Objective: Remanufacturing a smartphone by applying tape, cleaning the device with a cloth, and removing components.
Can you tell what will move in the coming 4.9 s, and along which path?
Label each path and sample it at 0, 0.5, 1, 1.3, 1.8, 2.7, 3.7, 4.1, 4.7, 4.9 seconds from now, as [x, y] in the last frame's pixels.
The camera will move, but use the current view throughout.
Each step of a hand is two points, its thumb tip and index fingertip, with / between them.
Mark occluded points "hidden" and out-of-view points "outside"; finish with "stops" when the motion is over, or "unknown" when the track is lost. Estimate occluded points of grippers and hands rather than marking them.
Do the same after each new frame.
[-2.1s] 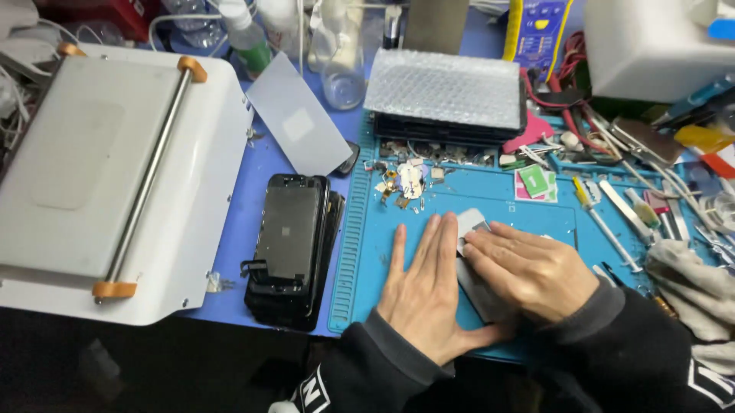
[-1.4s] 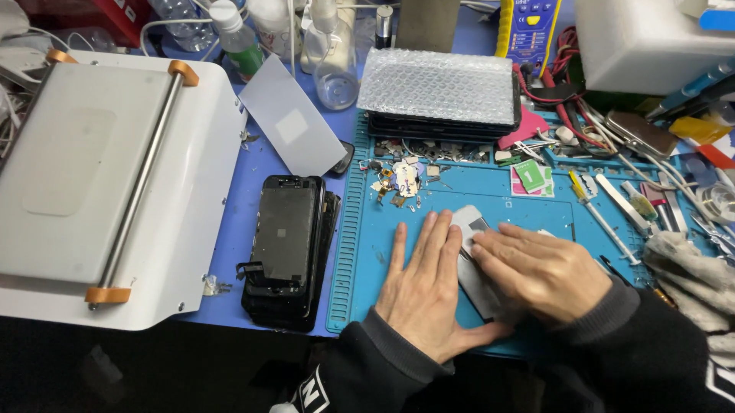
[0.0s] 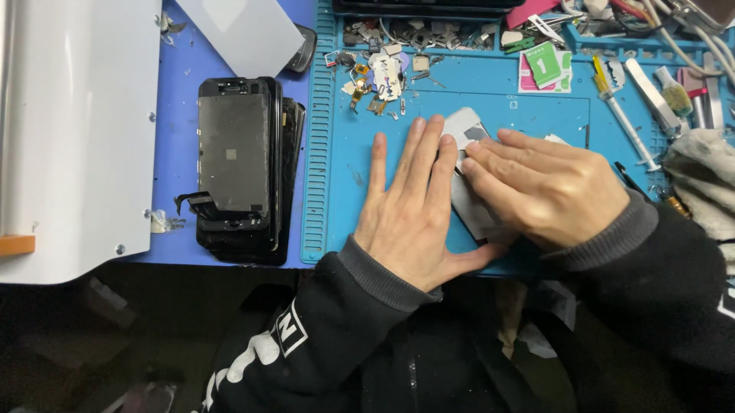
small black and white camera lens cover: [464, 162] [480, 185] [490, 204] [489, 211] [487, 217] [496, 213] [502, 215] [515, 218] stops
right hand: [504, 196]/[475, 161] [509, 208]/[483, 181] [516, 225]/[490, 199] [514, 233]/[493, 206] [511, 242]/[493, 211] [525, 246]/[505, 218] [532, 246]/[510, 217] [543, 248]/[522, 222] [540, 239]/[518, 214] [540, 247]/[519, 220]

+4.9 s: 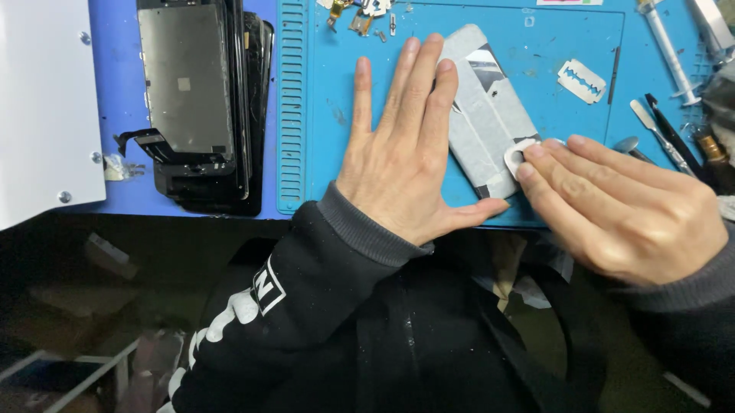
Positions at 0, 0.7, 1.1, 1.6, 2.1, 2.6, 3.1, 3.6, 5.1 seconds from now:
dark iPhone covered in masking tape: [486, 111] [491, 114] [500, 117] [498, 118] [490, 113] [489, 118] [485, 112] [478, 113] [488, 103]
small black and white camera lens cover: [523, 157] [505, 159] [510, 182] [514, 180] [509, 190] [512, 204] [513, 182] [543, 175] hidden
left hand: [502, 207]/[444, 64] [502, 208]/[443, 51] [502, 215]/[446, 58] [503, 211]/[444, 62] [496, 203]/[440, 62] [494, 207]/[440, 67] [495, 205]/[439, 65] [491, 213]/[417, 52] [509, 194]/outside
right hand: [554, 194]/[532, 163] [548, 200]/[526, 164] [545, 215]/[527, 177] [549, 221]/[523, 178] [534, 209]/[514, 181] [543, 226]/[519, 196] [542, 208]/[520, 176] [576, 214]/[549, 181] [533, 152]/[544, 100]

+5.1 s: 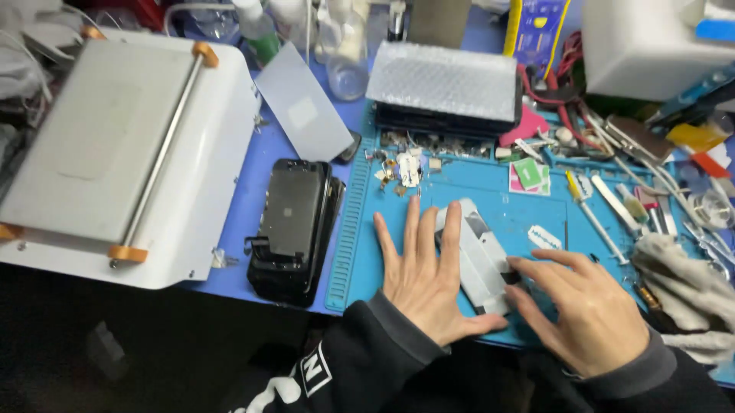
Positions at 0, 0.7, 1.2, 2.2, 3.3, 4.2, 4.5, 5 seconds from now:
dark iPhone covered in masking tape: [479, 259] [483, 261] [454, 291] [459, 277] [452, 276] stops
white tape strip with black end: [478, 262] [483, 262] [456, 290] [460, 279] [453, 279] [459, 274] [460, 277] [465, 279]
left hand: [501, 325]/[448, 203] [498, 319]/[444, 208] [430, 274]/[440, 249] [431, 340]/[427, 261] [438, 335]/[423, 257] [435, 334]/[426, 265] stops
right hand: [514, 295]/[515, 261] [502, 275]/[502, 231] [485, 314]/[444, 244] [449, 314]/[444, 303] [455, 324]/[438, 302] [457, 301]/[454, 293] [461, 298]/[463, 292] [479, 289]/[484, 292]

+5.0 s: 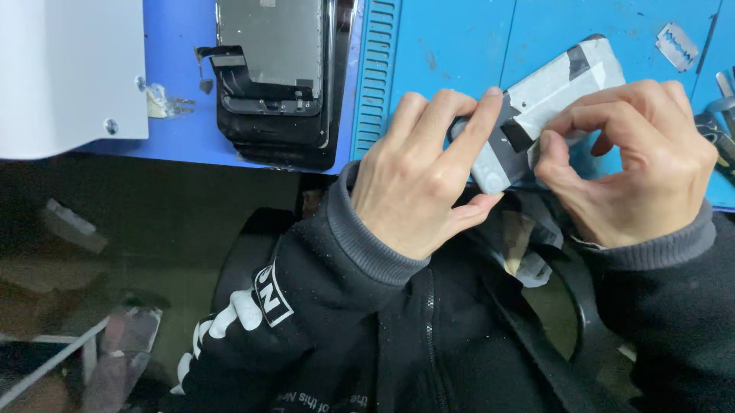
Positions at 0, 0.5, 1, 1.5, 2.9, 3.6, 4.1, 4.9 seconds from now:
dark iPhone covered in masking tape: [536, 111] [544, 114] [550, 109] [542, 115] [543, 118] [541, 127] [533, 128] [534, 131]
white tape strip with black end: [537, 119] [549, 119] [555, 113] [555, 114] [552, 114] [536, 131] [543, 128] [559, 118]
left hand: [485, 195]/[498, 91] [485, 193]/[497, 93] [485, 192]/[502, 90] [482, 193]/[497, 97] [506, 219]/[498, 76] [521, 183]/[517, 92] [517, 184]/[516, 94] [517, 190]/[512, 97]
right hand: [555, 134]/[569, 139] [585, 117]/[599, 122] [581, 118]/[603, 120] [585, 116]/[606, 117] [582, 114]/[596, 100] [552, 129]/[567, 113] [562, 123]/[578, 111] [593, 110]/[608, 99]

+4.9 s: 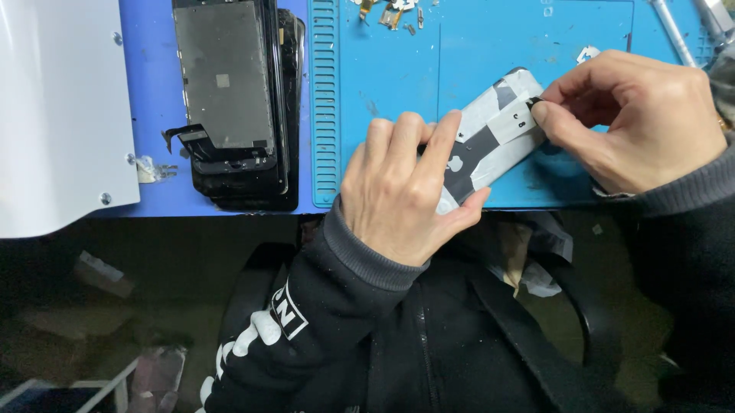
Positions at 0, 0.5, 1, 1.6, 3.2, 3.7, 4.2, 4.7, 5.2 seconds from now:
dark iPhone covered in masking tape: [481, 140] [482, 140] [483, 139] [487, 141] [499, 149] [479, 144] [479, 144] [472, 142] [471, 141]
white tape strip with black end: [513, 122] [525, 115] [538, 106] [579, 83] [704, 159] [602, 117] [534, 139] [475, 138] [472, 138]
left hand: [477, 196]/[454, 112] [478, 195]/[452, 114] [476, 194]/[452, 115] [475, 196]/[459, 115] [548, 200]/[582, 69] [427, 156]/[453, 127] [414, 163]/[421, 122] [446, 187]/[429, 107] [446, 186]/[425, 107]
right hand: [542, 111]/[556, 99] [559, 94]/[571, 89] [581, 81]/[592, 72] [636, 53]/[646, 40] outside/[722, 157] [639, 138]/[665, 93] [547, 155]/[588, 127] [506, 165]/[484, 145] [515, 160]/[483, 143]

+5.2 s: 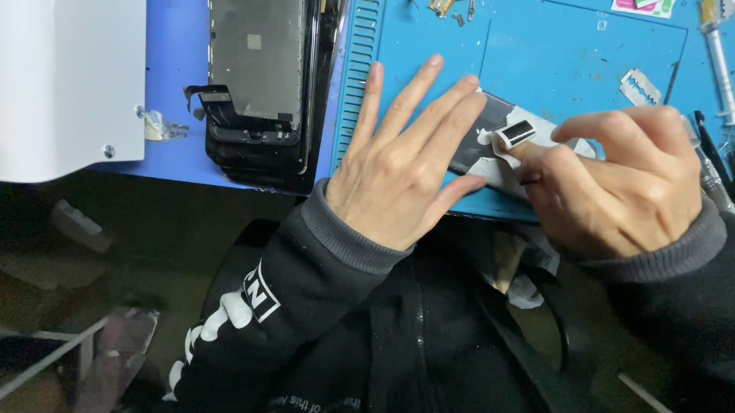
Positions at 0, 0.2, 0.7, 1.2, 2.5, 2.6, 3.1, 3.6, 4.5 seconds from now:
dark iPhone covered in masking tape: [505, 143] [505, 143] [505, 141] [503, 141] [512, 148] [512, 148] [518, 148] [524, 149] [537, 139]
white tape strip with black end: [512, 139] [509, 136] [510, 136] [506, 137] [524, 117] [525, 117] [534, 109] [557, 100] [599, 228]
left hand: [475, 185]/[474, 97] [475, 183]/[473, 96] [474, 182]/[474, 94] [472, 181]/[470, 91] [472, 181]/[480, 89] [472, 181]/[480, 89] [477, 180]/[479, 90] [482, 180]/[486, 89] [569, 257]/[577, 190]
right hand: [552, 168]/[523, 146] [546, 174]/[514, 147] [542, 176]/[515, 147] [540, 176]/[511, 150] [542, 119]/[572, 92] [542, 117]/[576, 91] [577, 103]/[610, 83] [609, 74]/[637, 73] [609, 211]/[639, 209]

